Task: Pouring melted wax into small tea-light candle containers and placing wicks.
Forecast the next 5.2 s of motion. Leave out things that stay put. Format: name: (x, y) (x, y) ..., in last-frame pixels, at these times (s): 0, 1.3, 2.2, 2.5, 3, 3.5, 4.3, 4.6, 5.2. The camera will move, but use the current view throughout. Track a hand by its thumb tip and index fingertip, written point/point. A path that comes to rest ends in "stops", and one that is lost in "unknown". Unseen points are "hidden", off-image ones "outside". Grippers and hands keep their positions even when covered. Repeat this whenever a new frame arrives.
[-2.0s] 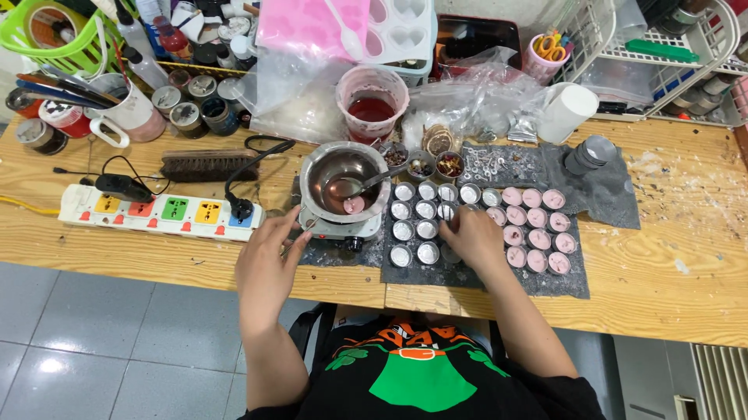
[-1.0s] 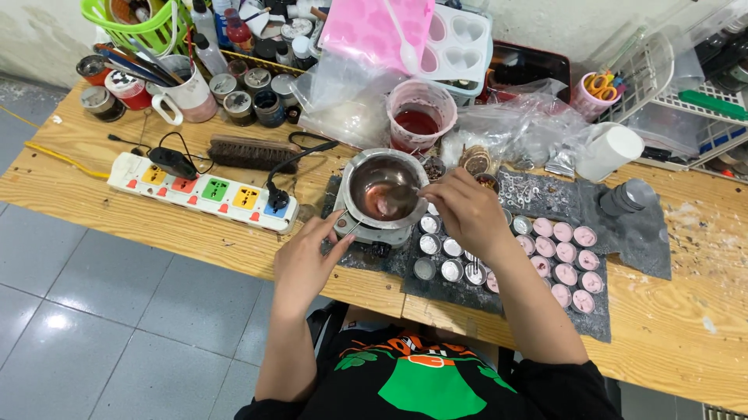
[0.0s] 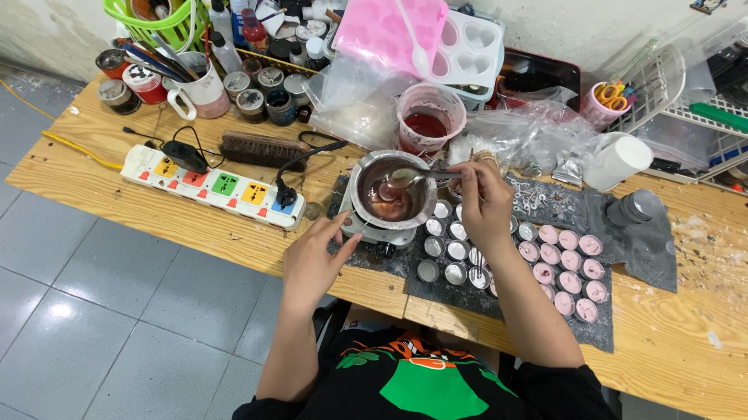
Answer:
metal spoon: (423, 175) (422, 186) (414, 192) (414, 192) (425, 177) (416, 183) (413, 189) (416, 184) (421, 185)
pink wax disc with wick: (390, 191) (399, 195) (394, 202) (389, 203) (406, 195) (387, 192) (388, 193) (400, 196) hidden
left hand: (360, 238)/(350, 213) (351, 218)/(345, 192) (351, 219)/(345, 193) (351, 218)/(347, 193) (351, 220)/(348, 193) (353, 223)/(347, 195) (353, 224)/(348, 194) (353, 224)/(349, 196) (347, 231)/(343, 204)
right hand: (464, 170)/(454, 170) (438, 193)/(436, 188) (435, 194)/(430, 192) (439, 193)/(434, 191) (458, 182)/(451, 179) (436, 192)/(435, 187) (426, 199)/(427, 192) (431, 194)/(429, 188) (437, 192)/(436, 185)

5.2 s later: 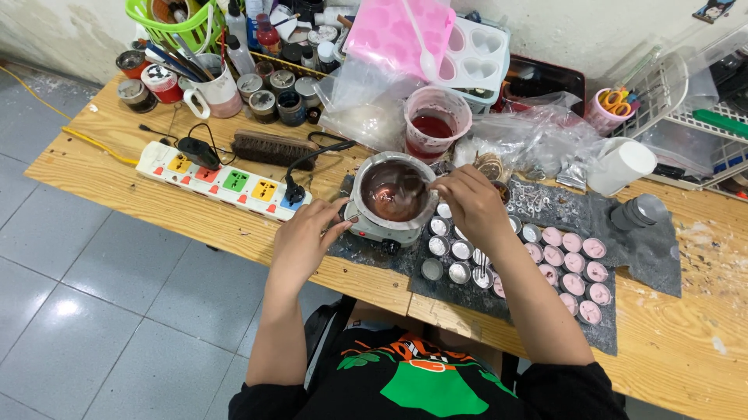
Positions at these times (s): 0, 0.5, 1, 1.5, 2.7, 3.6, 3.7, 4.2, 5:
metal spoon: (421, 183) (416, 188) (416, 187) (406, 199) (416, 191) (419, 189) (419, 183) (417, 192) (410, 197)
right hand: (436, 190)/(436, 184) (431, 193)/(429, 188) (434, 195)/(433, 190) (420, 199)/(423, 190) (432, 202)/(427, 194) (436, 202)/(431, 193) (440, 201)/(434, 190) (435, 201)/(432, 195) (504, 190)/(509, 187)

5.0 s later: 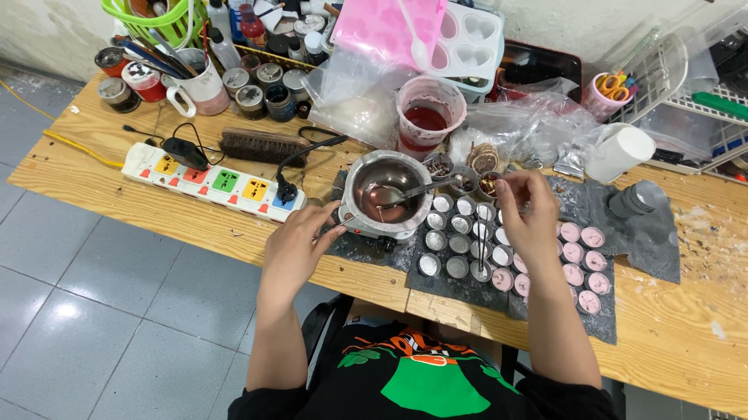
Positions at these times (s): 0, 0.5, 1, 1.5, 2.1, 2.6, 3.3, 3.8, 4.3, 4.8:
metal tweezers: (482, 245) (484, 233) (406, 193) (400, 197) (406, 198) (446, 175) (591, 186) (579, 194) (586, 179) (574, 192)
pink wax disc with wick: (380, 211) (380, 211) (380, 211) (380, 209) (383, 207) (412, 174) hidden hidden hidden hidden
right hand: (499, 183)/(505, 180) (478, 237)/(489, 243) (456, 197)/(428, 188) (430, 187)/(412, 183) (429, 186)/(415, 183) (465, 170)/(461, 166) (586, 189)/(588, 192) (564, 193)/(567, 192) (577, 185)/(581, 181) (565, 187)/(565, 186)

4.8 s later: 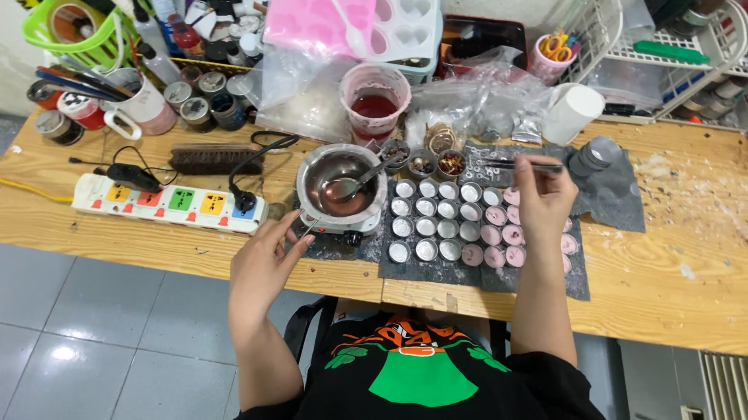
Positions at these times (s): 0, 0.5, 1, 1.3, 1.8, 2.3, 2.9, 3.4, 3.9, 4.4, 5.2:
metal spoon: (360, 182) (360, 182) (360, 182) (360, 182) (360, 182) (360, 182) (360, 182) (360, 182) (360, 182) (361, 163) (349, 182)
metal tweezers: (524, 166) (546, 203) (538, 188) (348, 190) (329, 192) (341, 199) (385, 204) (424, 230) (385, 243) stops
pink wax disc with wick: (512, 196) (514, 200) (472, 184) (350, 189) (326, 197) (329, 199) (329, 199) (329, 199) (329, 199) (329, 199) (324, 190)
left hand: (313, 240)/(299, 212) (314, 241)/(301, 213) (314, 243)/(300, 214) (314, 243)/(301, 215) (314, 240)/(303, 214) (320, 242)/(307, 212) (311, 236)/(302, 211) (304, 225)/(296, 199) (305, 229)/(297, 200) stops
right hand: (521, 161)/(521, 160) (528, 202)/(536, 196) (536, 176)/(547, 169) (378, 181)/(377, 171) (382, 202)/(385, 192) (387, 208)/(390, 200) (445, 211)/(435, 199) (448, 235)/(446, 225) (415, 189)/(414, 162) (390, 161)/(383, 159) (368, 201)/(359, 192)

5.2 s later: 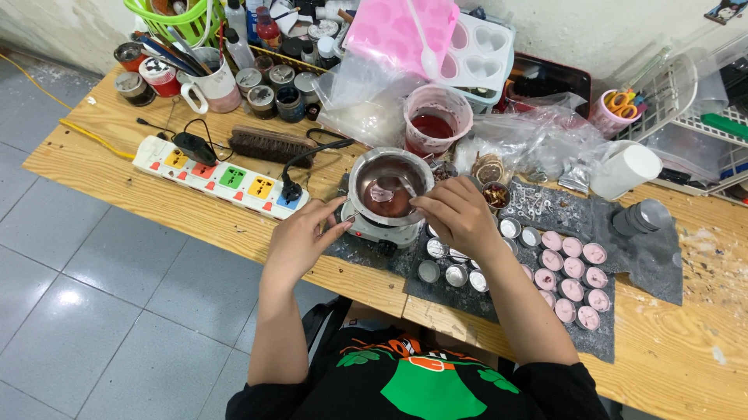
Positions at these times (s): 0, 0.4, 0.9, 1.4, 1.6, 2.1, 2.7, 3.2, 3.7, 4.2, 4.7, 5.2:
metal spoon: (404, 189) (420, 180) (419, 199) (421, 176) (420, 182) (409, 188) (411, 185) (403, 194) (409, 201) (404, 191) (411, 199) (412, 193)
pink wax disc with wick: (381, 192) (382, 192) (381, 192) (388, 193) (389, 193) (380, 199) (383, 196) (382, 202) (395, 200) (388, 193) (391, 198) (395, 203)
right hand: (420, 211)/(415, 201) (440, 189)/(439, 184) (453, 171)/(443, 180) (444, 181)/(440, 178) (437, 185)/(436, 181) (430, 190)/(428, 186) (426, 196)/(427, 188) (426, 201)/(424, 194) (423, 210)/(424, 202) (423, 203)/(424, 194) stops

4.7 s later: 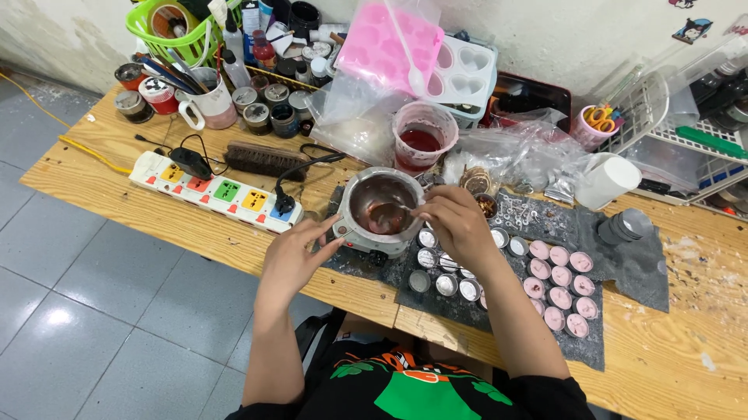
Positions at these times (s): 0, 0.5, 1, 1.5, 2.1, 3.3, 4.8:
metal spoon: (401, 210) (402, 204) (394, 209) (396, 214) (402, 199) (395, 214) (411, 187)
right hand: (417, 217)/(415, 210) (417, 213)/(417, 209) (413, 224)/(407, 215) (413, 224)/(412, 217) (419, 214)/(418, 207) (413, 223)/(406, 213) (442, 193)/(435, 191)

